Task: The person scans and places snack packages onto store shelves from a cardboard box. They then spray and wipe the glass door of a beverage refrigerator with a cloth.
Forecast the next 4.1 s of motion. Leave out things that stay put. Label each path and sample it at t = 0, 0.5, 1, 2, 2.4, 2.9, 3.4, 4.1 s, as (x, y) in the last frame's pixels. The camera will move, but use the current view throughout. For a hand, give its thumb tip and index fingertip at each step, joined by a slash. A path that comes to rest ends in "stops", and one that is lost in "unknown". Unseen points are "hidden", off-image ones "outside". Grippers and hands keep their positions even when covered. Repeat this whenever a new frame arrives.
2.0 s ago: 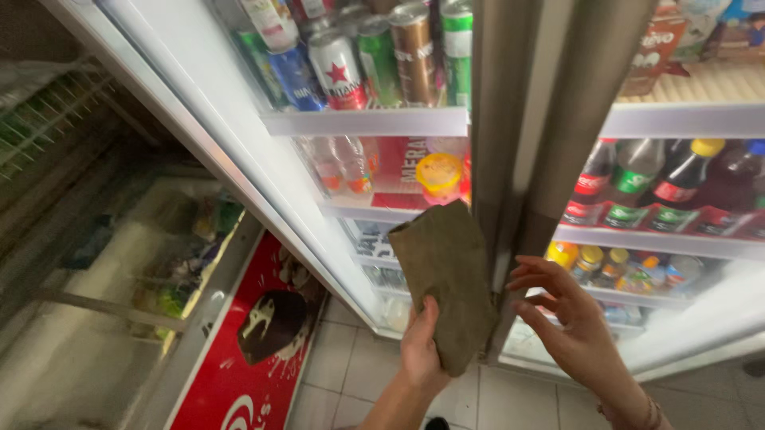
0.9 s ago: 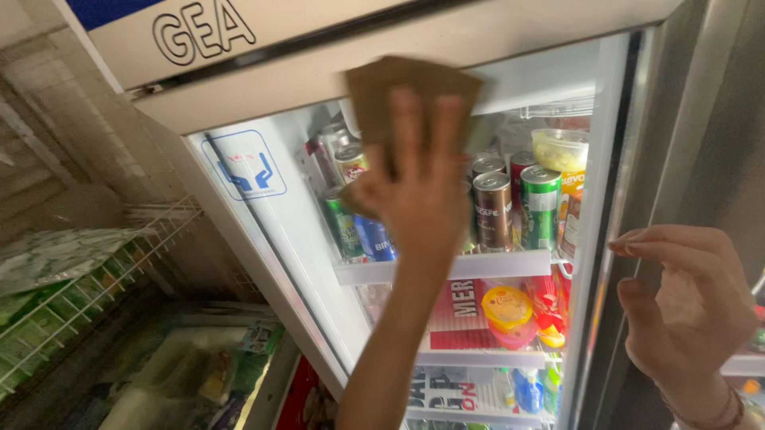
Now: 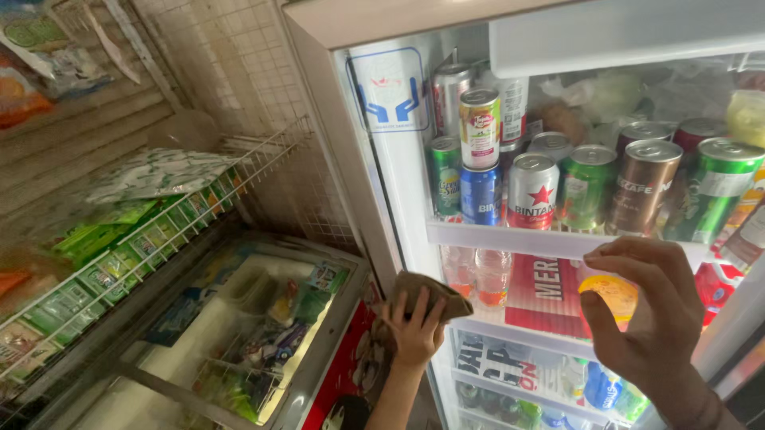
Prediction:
folded olive-brown cloth: (427, 299) (389, 165) (471, 177) (582, 360) (701, 214) (598, 405) (701, 318) (624, 378)
left hand: (447, 312)/(446, 293) (413, 210)/(407, 183) (485, 225)/(492, 198) (604, 390)/(634, 372) (720, 252)/(751, 223) (605, 421)/(634, 413) (702, 349)/(750, 333) (628, 394)/(657, 381)
right hand: (586, 284)/(600, 258) (517, 304)/(519, 277) (558, 335)/(560, 311) (730, 399)/(738, 374) outside outside outside outside

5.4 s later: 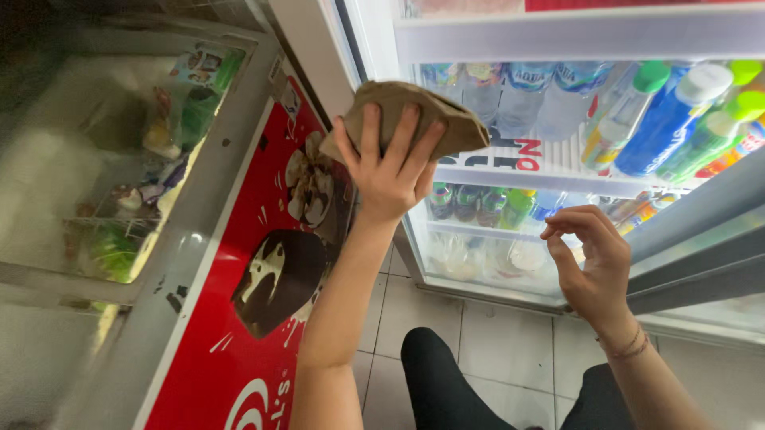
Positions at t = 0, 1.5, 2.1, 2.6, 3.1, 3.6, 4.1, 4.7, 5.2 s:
folded olive-brown cloth: (404, 123) (621, 128) (706, 119) (613, 212) (587, 270) (568, 216) (475, 252) (427, 254) (447, 286)
left hand: (431, 151)/(437, 125) (599, 168)/(654, 157) (672, 152)/(744, 142) (614, 238)/(655, 232) (581, 286)/(604, 284) (554, 243)/(579, 240) (470, 261)/(490, 259) (435, 263)/(446, 258) (444, 298)/(461, 292)
right hand: (552, 236)/(551, 222) (640, 294)/(701, 282) (641, 295)/(694, 283) (636, 301)/(683, 287) (606, 316)/(639, 300) (566, 320)/(588, 303) (516, 312)/(525, 291) (497, 312)/(499, 294) (504, 323)/(506, 308)

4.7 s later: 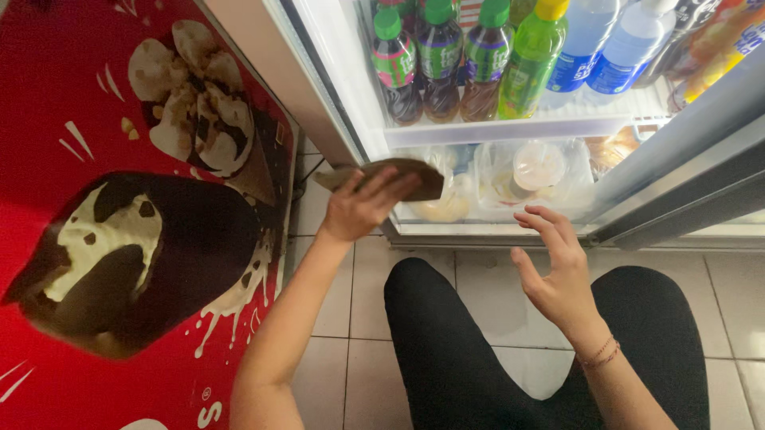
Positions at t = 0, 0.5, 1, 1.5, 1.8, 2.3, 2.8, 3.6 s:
folded olive-brown cloth: (385, 180) (428, 238) (496, 188) (594, 164) (558, 232) (627, 318) hidden hidden
left hand: (400, 193)/(416, 180) (427, 254)/(448, 243) (508, 203)/(533, 187) (590, 198)/(620, 177) (563, 247)/(588, 234) (630, 307)/(649, 294) unknown
right hand: (517, 251)/(517, 218) (526, 271)/(526, 245) (564, 285)/(564, 260) (586, 297)/(589, 273) (598, 297)/(600, 274) (751, 312)/outside unknown

